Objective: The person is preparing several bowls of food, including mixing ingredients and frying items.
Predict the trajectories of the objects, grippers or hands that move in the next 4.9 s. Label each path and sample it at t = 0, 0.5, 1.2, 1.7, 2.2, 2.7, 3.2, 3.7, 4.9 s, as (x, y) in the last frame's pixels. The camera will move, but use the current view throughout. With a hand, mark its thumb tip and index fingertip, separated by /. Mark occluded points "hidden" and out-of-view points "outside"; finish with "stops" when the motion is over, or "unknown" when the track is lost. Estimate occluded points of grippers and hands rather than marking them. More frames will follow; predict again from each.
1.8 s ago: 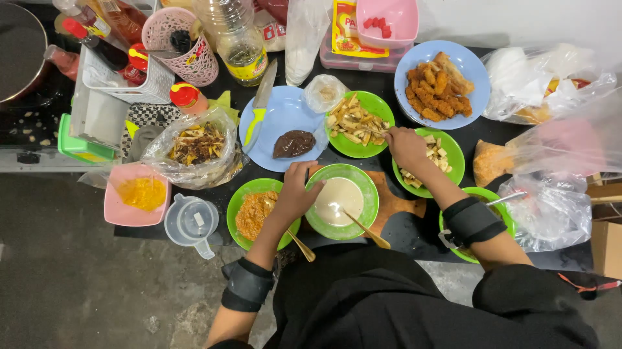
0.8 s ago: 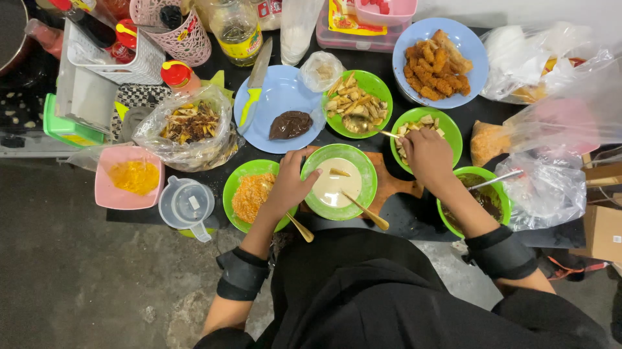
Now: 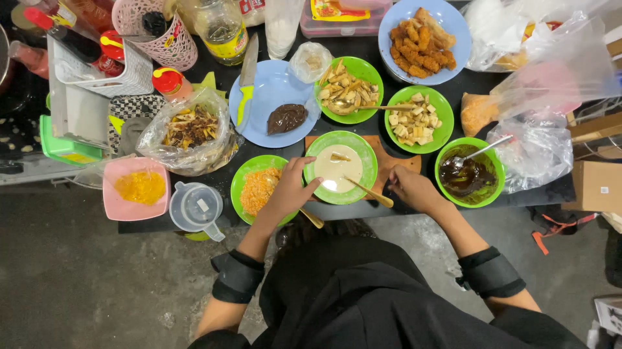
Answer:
gold spoon with batter coating: (363, 188) (349, 174) (358, 167) (370, 171) (364, 172) (362, 172) (361, 171) (351, 180) (330, 176)
banana strip: (339, 157) (339, 157) (327, 152) hidden hidden hidden hidden hidden (295, 164)
left hand: (321, 181)/(314, 159) (307, 193)/(300, 169) (303, 202)/(299, 179) (307, 197)/(302, 174) (305, 196)/(301, 173) (302, 200)/(296, 173) (299, 202)/(294, 175) (298, 205)/(293, 179) (279, 225)/(266, 196)
right hand: (392, 183)/(393, 174) (364, 184)/(367, 177) (386, 174)/(379, 168) (391, 175)/(386, 169) (382, 172)/(378, 169) (382, 172)/(377, 170) (381, 175)/(376, 172) (366, 184)/(363, 180) (351, 182)/(345, 180)

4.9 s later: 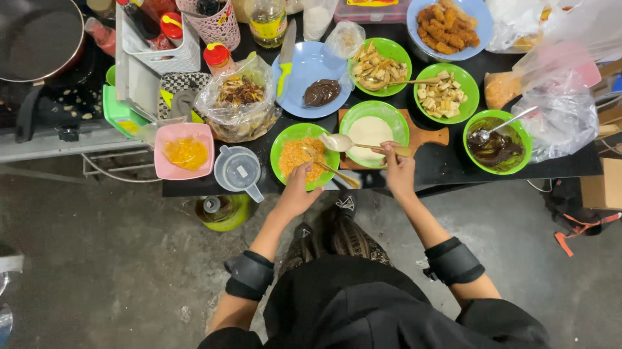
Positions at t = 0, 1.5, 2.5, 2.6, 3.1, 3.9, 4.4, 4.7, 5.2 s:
green bowl of orange breadcrumbs: (305, 157) (305, 157) (291, 160) (291, 160) (290, 162) (296, 167) (275, 162) (262, 168) (203, 213)
gold spoon with batter coating: (365, 146) (383, 154) stops
gold spoon with crumb coating: (328, 169) (328, 169) (306, 178) (305, 178) (316, 169) (304, 180) (306, 157) (296, 155) (208, 183)
banana strip: (329, 142) (308, 155) (308, 155) (308, 155) (305, 157) hidden hidden hidden hidden
left hand: (321, 189)/(309, 162) (306, 209)/(300, 194) (264, 163)/(255, 143) (265, 161)/(259, 142) (266, 163)/(258, 143) (266, 156)/(267, 149) (240, 159)/(238, 150) (223, 175)/(219, 160) (160, 232)/(150, 219)
right hand: (389, 145)/(382, 147) (329, 210)/(330, 188) (328, 177)/(323, 178) (326, 178)/(321, 181) (340, 180)/(335, 178) (330, 180)/(325, 182) (329, 156)/(320, 159) (308, 153)/(307, 151) (226, 166)/(226, 168)

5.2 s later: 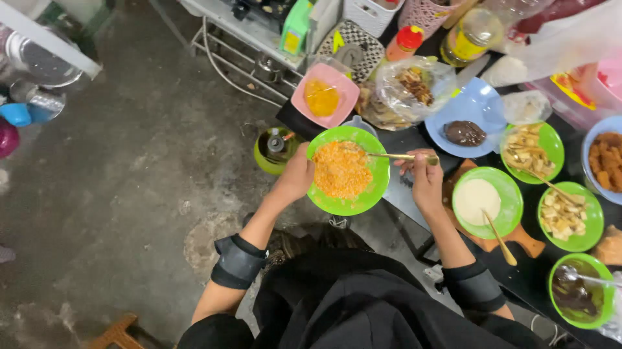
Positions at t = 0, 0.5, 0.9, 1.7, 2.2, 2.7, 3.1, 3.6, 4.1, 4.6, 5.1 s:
green bowl of orange breadcrumbs: (347, 171) (211, 144) (170, 95) outside outside outside outside outside outside outside (230, 28)
gold spoon with crumb coating: (391, 156) (255, 128) (212, 78) outside outside outside outside outside outside outside (420, 198)
left hand: (311, 160)/(311, 143) (170, 138)/(171, 127) (130, 82)/(132, 71) outside outside outside outside outside outside outside outside
right hand: (421, 156)/(413, 155) (271, 125)/(269, 125) (218, 59)/(219, 67) outside outside outside outside outside outside outside (235, 35)/(246, 38)

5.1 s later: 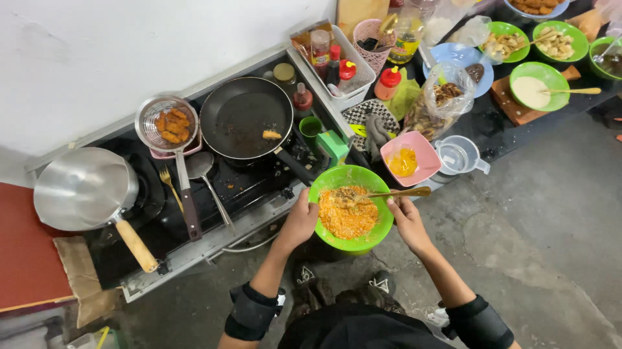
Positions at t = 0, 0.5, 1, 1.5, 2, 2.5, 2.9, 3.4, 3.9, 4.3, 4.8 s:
green bowl of orange breadcrumbs: (350, 207) (427, 210) (493, 200) (515, 143) (488, 124) (505, 107) (526, 101) stops
gold serving spoon: (522, 46) (522, 46) (522, 46) (522, 46) (522, 46) (522, 46) (522, 46) (524, 41) (543, 21) (570, 2) (579, 6)
left hand: (315, 203)/(312, 188) (401, 206)/(397, 194) (472, 188)/(468, 177) (497, 129)/(484, 121) (488, 114)/(471, 102) (520, 105)/(499, 94) (568, 64)/(552, 59) (582, 48)/(560, 47) (576, 46)/(556, 46) (574, 48)/(551, 50) (569, 51)/(547, 54)
right hand: (390, 201)/(385, 195) (483, 206)/(470, 193) (553, 206)/(540, 194) (564, 144)/(561, 134) (526, 123)/(522, 117) (565, 122)/(555, 124) (616, 51)/(596, 53) (559, 29)/(554, 21) (573, 5)/(571, 4) outside outside

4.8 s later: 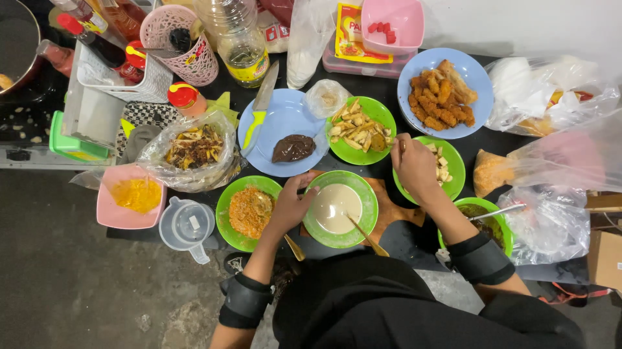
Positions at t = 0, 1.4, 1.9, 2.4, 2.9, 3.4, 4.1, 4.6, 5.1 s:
gold spoon with batter coating: (363, 232) (363, 232) (363, 232) (363, 232) (363, 232) (363, 232) (361, 216) (382, 223) (367, 212)
gold serving spoon: (390, 143) (389, 146) (391, 156) (391, 183) (379, 167) (371, 163) stops
banana strip: hidden hidden (351, 156) (337, 198) (337, 198) (337, 198) (337, 198) (337, 198) (332, 202)
left hand: (317, 188)/(311, 175) (313, 191)/(308, 177) (308, 194)/(303, 180) (316, 199)/(312, 184) (311, 219)/(307, 205) (307, 231)/(306, 214) (303, 225)/(299, 207) (306, 212)/(303, 192) (303, 212)/(305, 193)
right hand: (394, 143)/(398, 140) (411, 140)/(401, 144) (428, 151)/(414, 156) (420, 186)/(413, 186) (405, 170)/(399, 170) (393, 210)/(389, 204) (373, 230)/(372, 219) (403, 235)/(396, 228) (400, 228)/(388, 222)

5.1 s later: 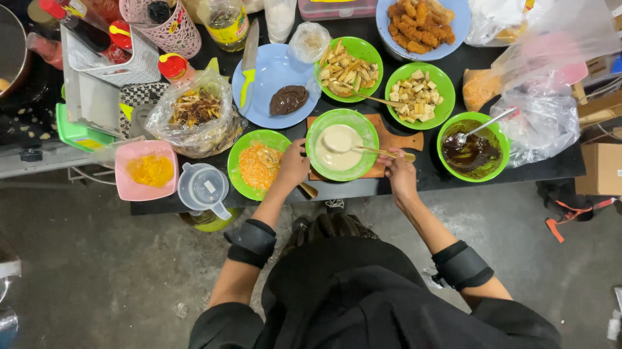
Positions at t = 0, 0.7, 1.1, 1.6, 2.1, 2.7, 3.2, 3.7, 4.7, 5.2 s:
gold spoon with batter coating: (367, 148) (378, 159) (364, 161) (372, 142) (369, 149) (356, 156) (346, 160) (341, 160) (349, 156) (356, 149)
banana strip: (333, 142) (336, 140) (336, 140) (344, 135) (345, 143) (330, 156) (322, 160) (317, 161) (322, 166) (324, 166)
left hand: (307, 158)/(305, 141) (308, 159)/(304, 142) (307, 159)/(301, 141) (309, 160)/(300, 144) (307, 161)/(303, 149) (308, 164)/(307, 153) (306, 167)/(309, 154) (304, 171)/(296, 151) (295, 168)/(294, 148) (292, 165)/(292, 143)
right hand: (401, 152)/(389, 150) (401, 164)/(395, 159) (390, 159)/(382, 159) (394, 152)/(390, 147) (388, 156)/(386, 150) (379, 160)/(375, 156) (369, 165)/(367, 161) (368, 167)/(365, 162) (378, 155)/(374, 153) (383, 144)/(379, 145)

